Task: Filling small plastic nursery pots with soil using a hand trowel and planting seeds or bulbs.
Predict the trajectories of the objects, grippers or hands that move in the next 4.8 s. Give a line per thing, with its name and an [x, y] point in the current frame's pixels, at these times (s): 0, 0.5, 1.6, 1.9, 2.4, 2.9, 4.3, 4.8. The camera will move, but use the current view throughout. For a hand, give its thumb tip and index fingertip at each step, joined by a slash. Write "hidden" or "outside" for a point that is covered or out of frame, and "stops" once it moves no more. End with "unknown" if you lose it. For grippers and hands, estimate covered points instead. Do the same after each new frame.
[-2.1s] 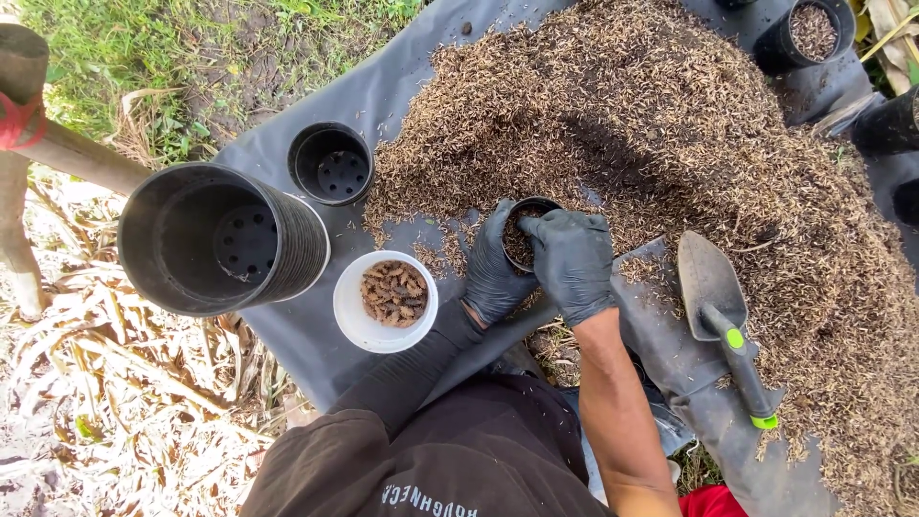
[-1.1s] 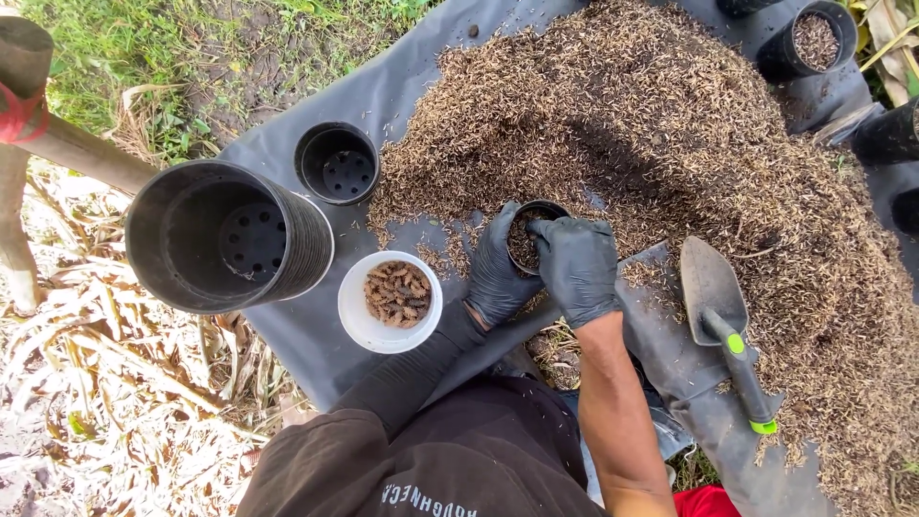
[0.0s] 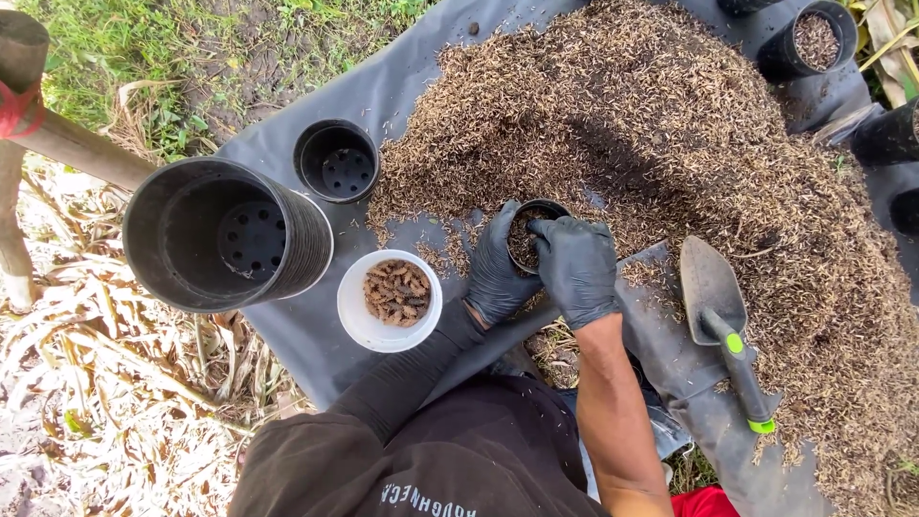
right hand: [539, 246]/[531, 236] [539, 246]/[532, 237] [541, 234]/[538, 231] [539, 236]/[535, 234] [541, 234]/[550, 201] [539, 236]/[554, 196] stops

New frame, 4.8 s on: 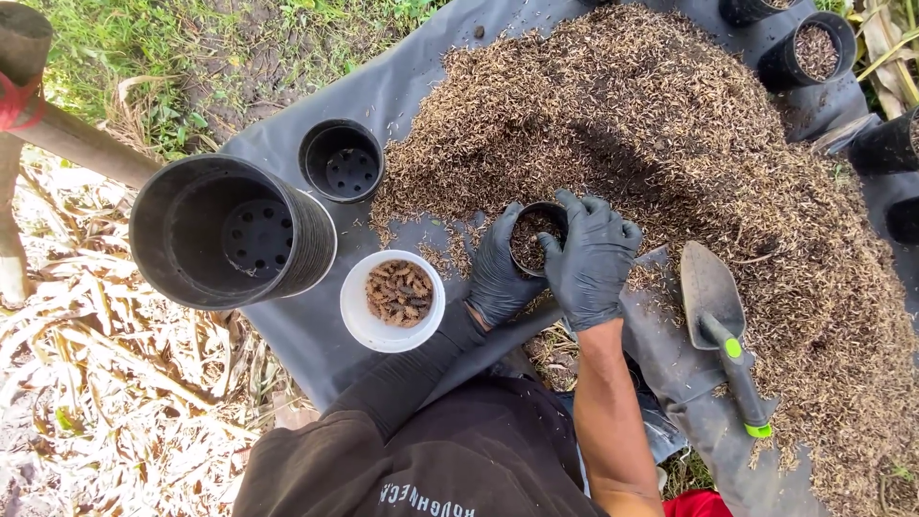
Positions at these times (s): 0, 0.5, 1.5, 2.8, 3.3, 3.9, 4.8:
hand trowel with gray and green handle: [724, 335] [724, 335] [724, 335] [695, 284] [618, 211] [647, 274] [612, 297]
right hand: [544, 239]/[558, 192] [557, 237]/[569, 184] [535, 237]/[569, 174] [698, 314]/[715, 303] [623, 249]/[638, 217] [668, 316]/[672, 282] [622, 326]/[640, 300]

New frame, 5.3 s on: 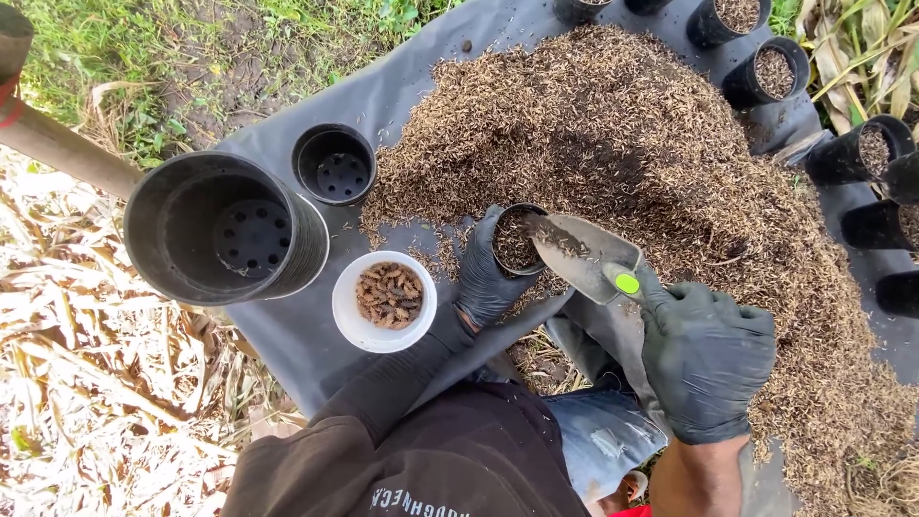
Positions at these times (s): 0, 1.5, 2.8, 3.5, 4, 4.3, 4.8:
hand trowel with gray and green handle: [613, 276] [634, 273] [613, 272] [626, 270] [639, 269] [645, 258] [627, 257]
left hand: [549, 260]/[510, 210] [548, 260]/[496, 213] [548, 265]/[496, 213] [547, 263]/[494, 213] [550, 265]/[495, 213] [553, 268]/[511, 209] [549, 278]/[490, 211]
right hand: [640, 286]/[664, 309] [652, 304]/[662, 275] [636, 281]/[673, 294] [644, 278]/[684, 297] [647, 286]/[679, 294] [659, 275]/[677, 279] [640, 290]/[645, 256]

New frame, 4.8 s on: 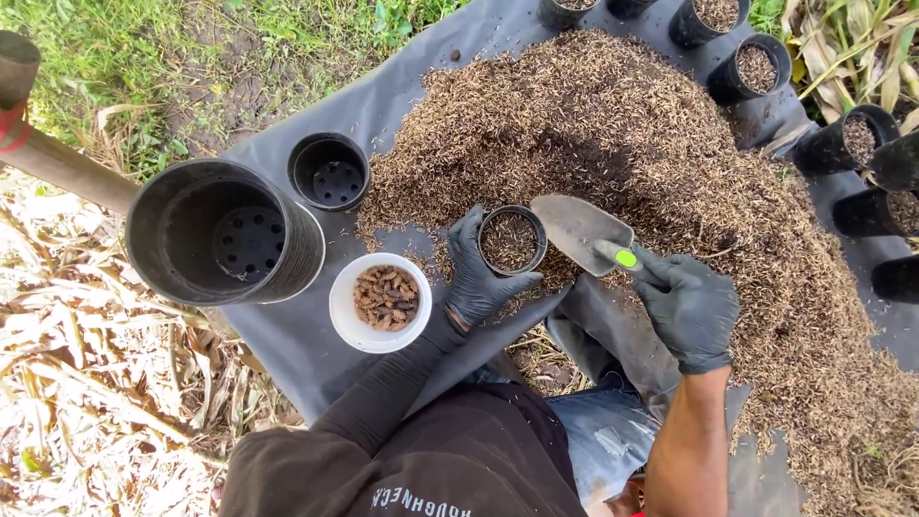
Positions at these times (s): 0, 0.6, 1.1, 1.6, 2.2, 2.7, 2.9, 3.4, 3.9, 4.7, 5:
hand trowel with gray and green handle: [615, 253] [591, 226] [594, 264] [589, 265] [581, 266] [597, 274] [581, 264] [629, 248] [627, 248] [618, 274] [611, 267]
left hand: [540, 276]/[479, 213] [523, 257]/[478, 214] [521, 259]/[474, 217] [521, 260]/[473, 217] [491, 254]/[476, 217] [484, 251]/[475, 216] stops
right hand: [630, 285]/[633, 251] [611, 258]/[609, 223] [615, 284]/[621, 262] [609, 275]/[630, 275] [600, 281]/[603, 255] [610, 284]/[653, 298] [614, 295]/[607, 274] [639, 265]/[653, 248] [639, 259]/[670, 291] [635, 294]/[650, 294] [627, 275]/[670, 292]

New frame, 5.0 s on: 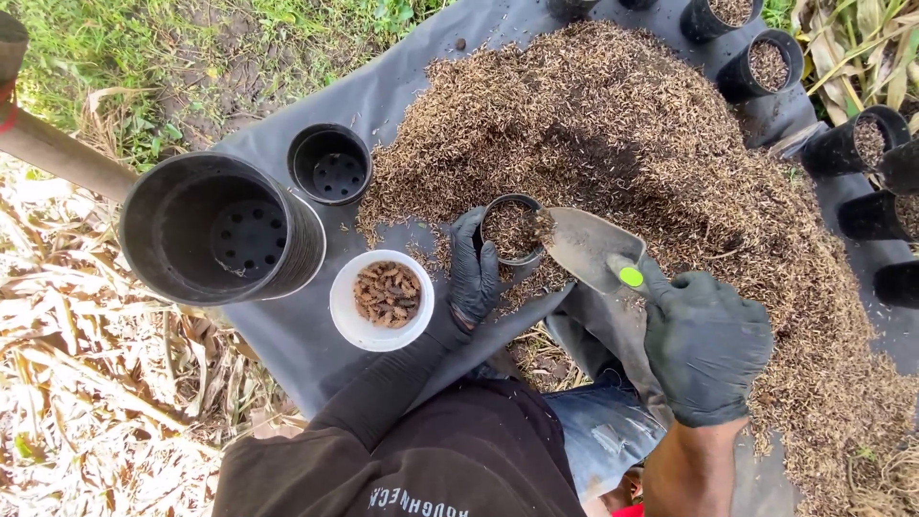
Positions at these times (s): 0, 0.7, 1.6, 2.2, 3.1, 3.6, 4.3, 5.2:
hand trowel with gray and green handle: [619, 267] [588, 269] [612, 230] [605, 268] [606, 235] [620, 270] [608, 281] [617, 256]
right hand: [635, 276]/[678, 294] [626, 307]/[615, 278] [616, 264]/[628, 230] [631, 309]/[626, 269] [616, 269]/[618, 237] [642, 308]/[648, 274] [626, 300]/[632, 279] [635, 295]/[639, 256]

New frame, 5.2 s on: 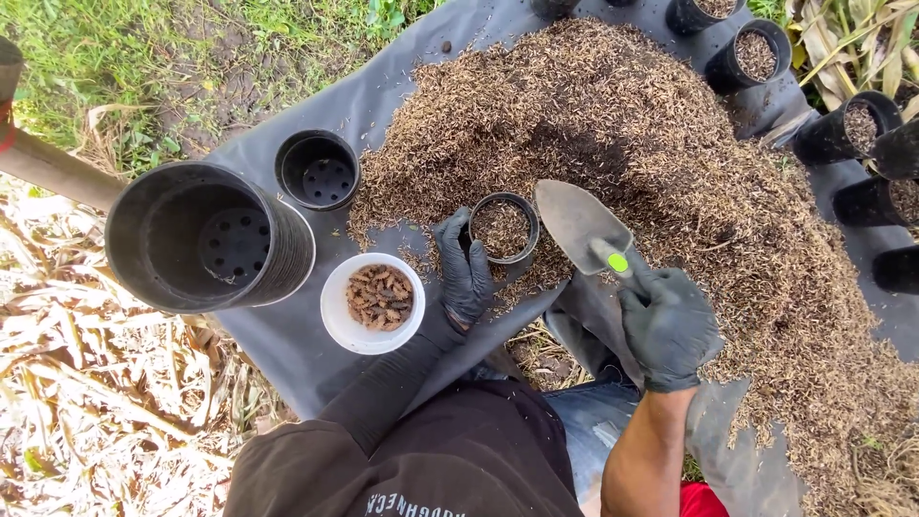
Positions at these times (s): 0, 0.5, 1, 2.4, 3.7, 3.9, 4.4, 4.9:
hand trowel with gray and green handle: [607, 253] [605, 256] [606, 264] [604, 262] [595, 279] [595, 268] stops
left hand: [473, 244]/[464, 214] [488, 240]/[471, 212] [482, 240]/[471, 218] [480, 241]/[476, 221] [497, 247]/[463, 212] [493, 242]/[465, 212] [475, 243]/[458, 217] [485, 242]/[455, 217]
right hand: [626, 292]/[629, 252] [620, 297]/[627, 261] [620, 301]/[625, 265] [618, 302]/[625, 265] [608, 311]/[614, 275] stops

